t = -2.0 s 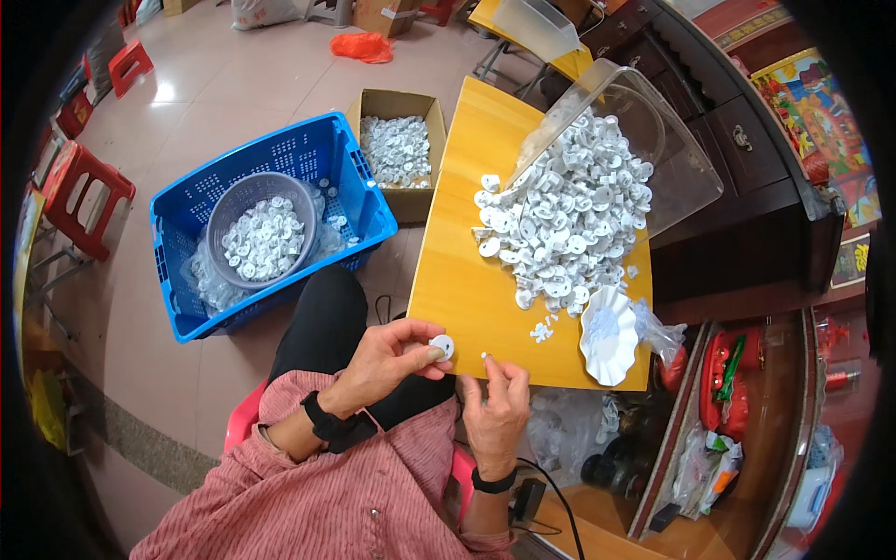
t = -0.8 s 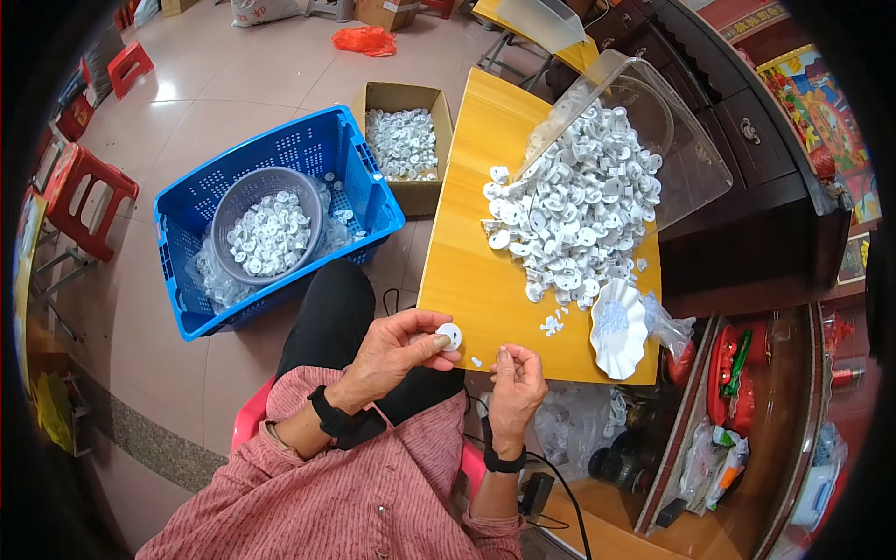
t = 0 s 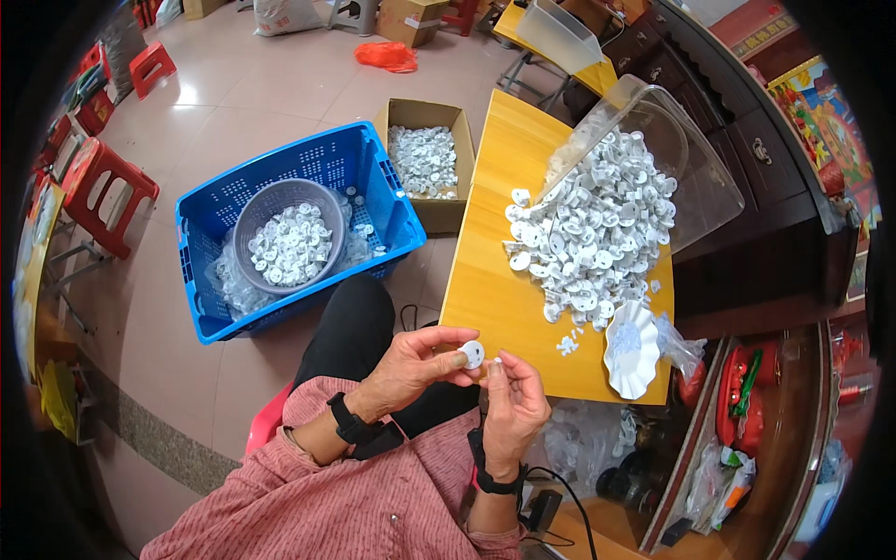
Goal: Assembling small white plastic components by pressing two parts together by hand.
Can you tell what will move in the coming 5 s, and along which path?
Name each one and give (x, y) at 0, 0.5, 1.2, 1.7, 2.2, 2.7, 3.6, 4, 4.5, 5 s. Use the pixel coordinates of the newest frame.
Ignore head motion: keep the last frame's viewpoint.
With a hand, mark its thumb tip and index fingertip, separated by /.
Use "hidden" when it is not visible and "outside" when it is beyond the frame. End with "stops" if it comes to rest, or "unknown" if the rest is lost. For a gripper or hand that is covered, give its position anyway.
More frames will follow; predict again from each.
white round plastic disc: (519, 260) (519, 260) (519, 260) (519, 260) (519, 260) (519, 260) (519, 260) (519, 260) (515, 294) (510, 327)
left hand: (460, 356)/(475, 335) (460, 355)/(473, 339) (462, 358)/(476, 339) (463, 361)/(474, 339) (467, 367)/(475, 343) (469, 369)/(477, 345) (294, 238)/(291, 233) (456, 267)/(457, 257) (511, 275)/(524, 263) (509, 343)/(515, 314)
right hand: (495, 366)/(500, 356) (486, 367)/(488, 363) (486, 374)/(493, 375) (484, 368)/(487, 371) (481, 367)/(486, 370) (485, 367)/(489, 369) (509, 393)/(515, 381) (492, 393)/(496, 376) (497, 389)/(499, 383) (510, 388)/(511, 381)

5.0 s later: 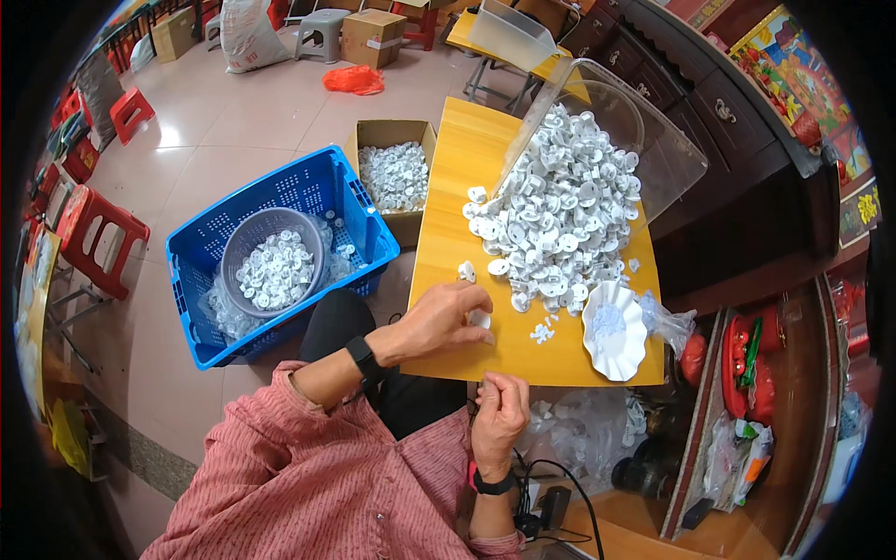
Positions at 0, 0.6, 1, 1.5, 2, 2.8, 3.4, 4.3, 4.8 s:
white round plastic disc: (479, 321) (461, 356) (460, 362) (457, 366) (454, 362) (440, 350) hidden hidden hidden
white round plastic disc: (466, 272) (466, 272) (466, 272) (466, 272) (466, 272) (466, 272) (466, 272) (464, 292) (441, 336)
tiny white plastic insert: hidden hidden hidden hidden hidden hidden hidden (517, 347) (484, 364)
left hand: (481, 336)/(483, 307) (454, 364)/(466, 344) (449, 368)/(462, 348) (450, 375)/(459, 356) (448, 372)/(455, 353) (437, 360)/(445, 345) (325, 254)/(317, 242) (459, 300)/(468, 287) (442, 346)/(444, 322)
right hand: (489, 382)/(489, 375) (472, 372)/(488, 354) (470, 373)/(486, 358) (463, 371)/(478, 354) (463, 370)/(478, 355) (465, 366)/(481, 357) (486, 370)/(495, 364) (510, 365)/(523, 349) (467, 387)/(483, 365)

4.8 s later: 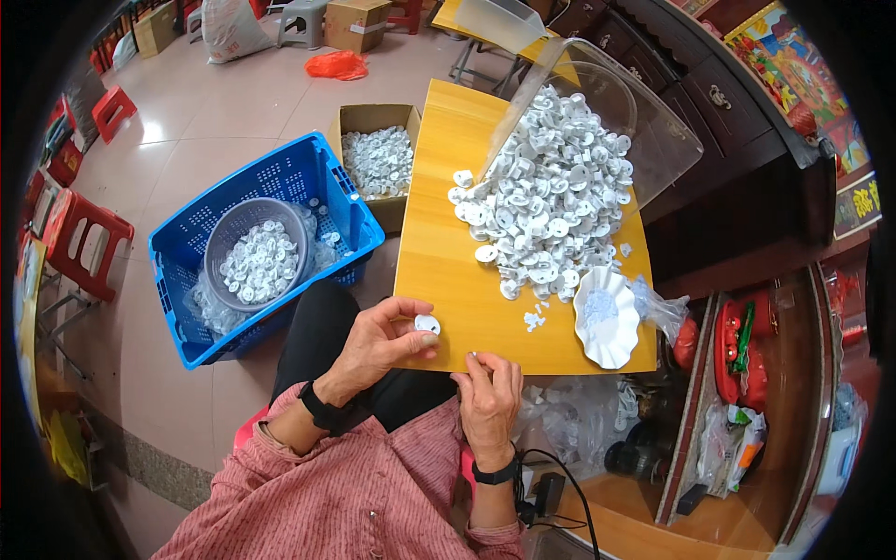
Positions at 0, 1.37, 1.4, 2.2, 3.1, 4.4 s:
white round plastic disc: (427, 326) (436, 348) (436, 348) (434, 347) (431, 351) hidden
tiny white plastic insert: (473, 353) (446, 352) (446, 352) (443, 351) hidden hidden
left hand: (429, 336)/(430, 311) (429, 361)/(441, 332) (429, 362)/(441, 332) (429, 362)/(441, 334) (429, 361)/(440, 338) (490, 262)/(499, 245)
right hand: (456, 377)/(472, 354) (450, 354)/(450, 349) (450, 354)/(449, 348) (446, 356)/(449, 348) (447, 353)/(449, 352) (516, 350)/(522, 335)

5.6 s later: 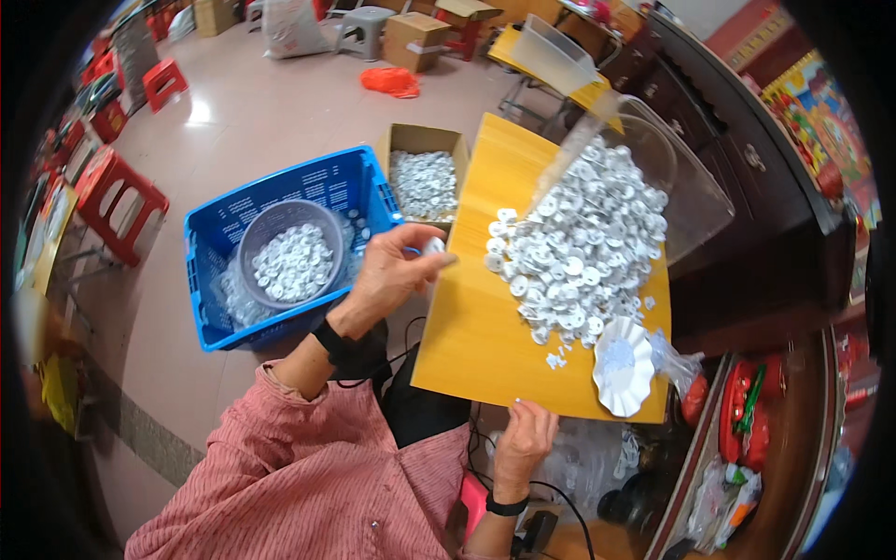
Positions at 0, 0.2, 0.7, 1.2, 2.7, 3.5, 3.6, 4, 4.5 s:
white round plastic disc: (434, 249) (451, 320) (456, 358) (465, 362) (462, 368) (431, 336) (408, 313) (259, 229) hidden
tiny white plastic insert: (518, 400) (523, 403) (491, 386) (480, 371) (473, 376) hidden hidden hidden hidden
left hand: (443, 255)/(438, 238) (469, 335)/(472, 315) (458, 361)/(470, 348) (455, 367)/(472, 349) (460, 386)/(469, 356) (435, 351)/(444, 323) (410, 325)/(418, 297) (262, 229)/(264, 222) (282, 252)/(280, 254)
right hand: (514, 410)/(515, 406) (522, 413)/(524, 409) (496, 388)/(505, 383) (486, 378)/(495, 371) (482, 383)/(490, 375) (454, 382)/(461, 377) (421, 389)/(427, 376) (353, 420)/(334, 385) (344, 411)/(344, 393)

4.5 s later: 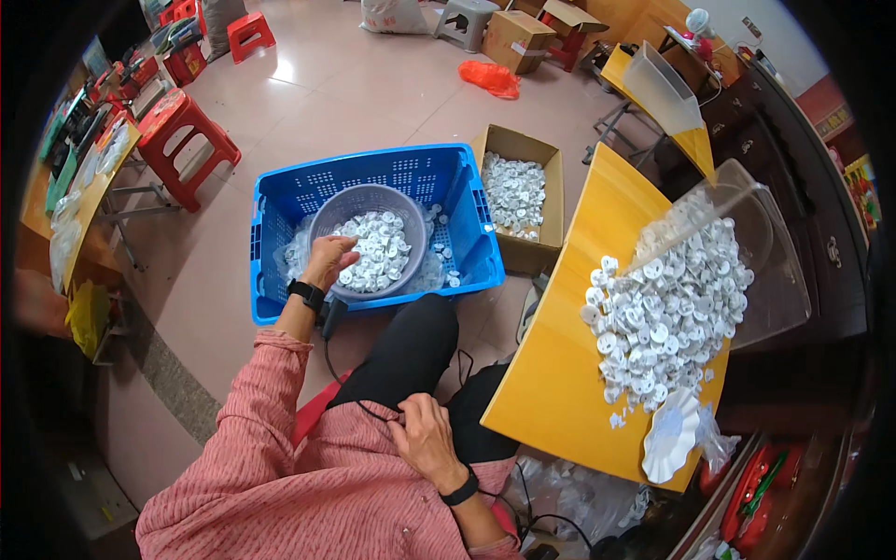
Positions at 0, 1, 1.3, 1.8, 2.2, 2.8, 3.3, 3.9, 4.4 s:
handful of white plastic discs: hidden hidden hidden hidden hidden hidden (451, 248) (470, 273) (467, 335)
left hand: (355, 238)/(352, 239) (442, 279)/(441, 282) (445, 263)/(439, 265) (448, 260)/(445, 260) (446, 267)/(443, 258) (443, 267)/(443, 264) (457, 253)/(449, 248) (469, 278)/(477, 264) (460, 342)/(475, 324)
right hand: (394, 421)/(398, 404) (380, 391)/(389, 384) (384, 378)/(397, 359) (398, 374)/(403, 361) (398, 368)/(402, 355) (400, 361)/(406, 347) (392, 363)/(400, 347) (424, 349)/(455, 321) (450, 349)/(482, 322)

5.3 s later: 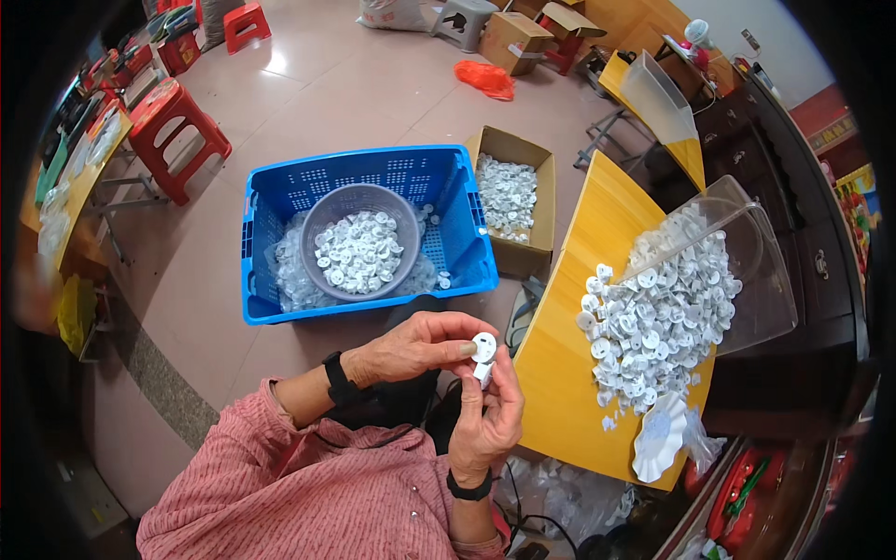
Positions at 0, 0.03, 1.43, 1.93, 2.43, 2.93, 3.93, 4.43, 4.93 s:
handful of white plastic discs: (483, 356) (483, 355) (479, 355) (470, 346) (464, 345) (458, 351) hidden hidden hidden
left hand: (472, 345)/(493, 336) (472, 344)/(494, 335) (475, 354)/(493, 333) (466, 338)/(483, 328) (452, 319)/(475, 329) (454, 324)/(473, 333) (407, 186)/(406, 190) (441, 235)/(437, 238) (433, 231)/(432, 227)
right hand: (468, 375)/(495, 362) (469, 375)/(495, 364) (474, 382)/(494, 370) (480, 379)/(500, 370) (476, 378)/(496, 370) (465, 372)/(475, 360) (407, 446)/(413, 438) (393, 396)/(402, 387) (408, 370)/(409, 361)

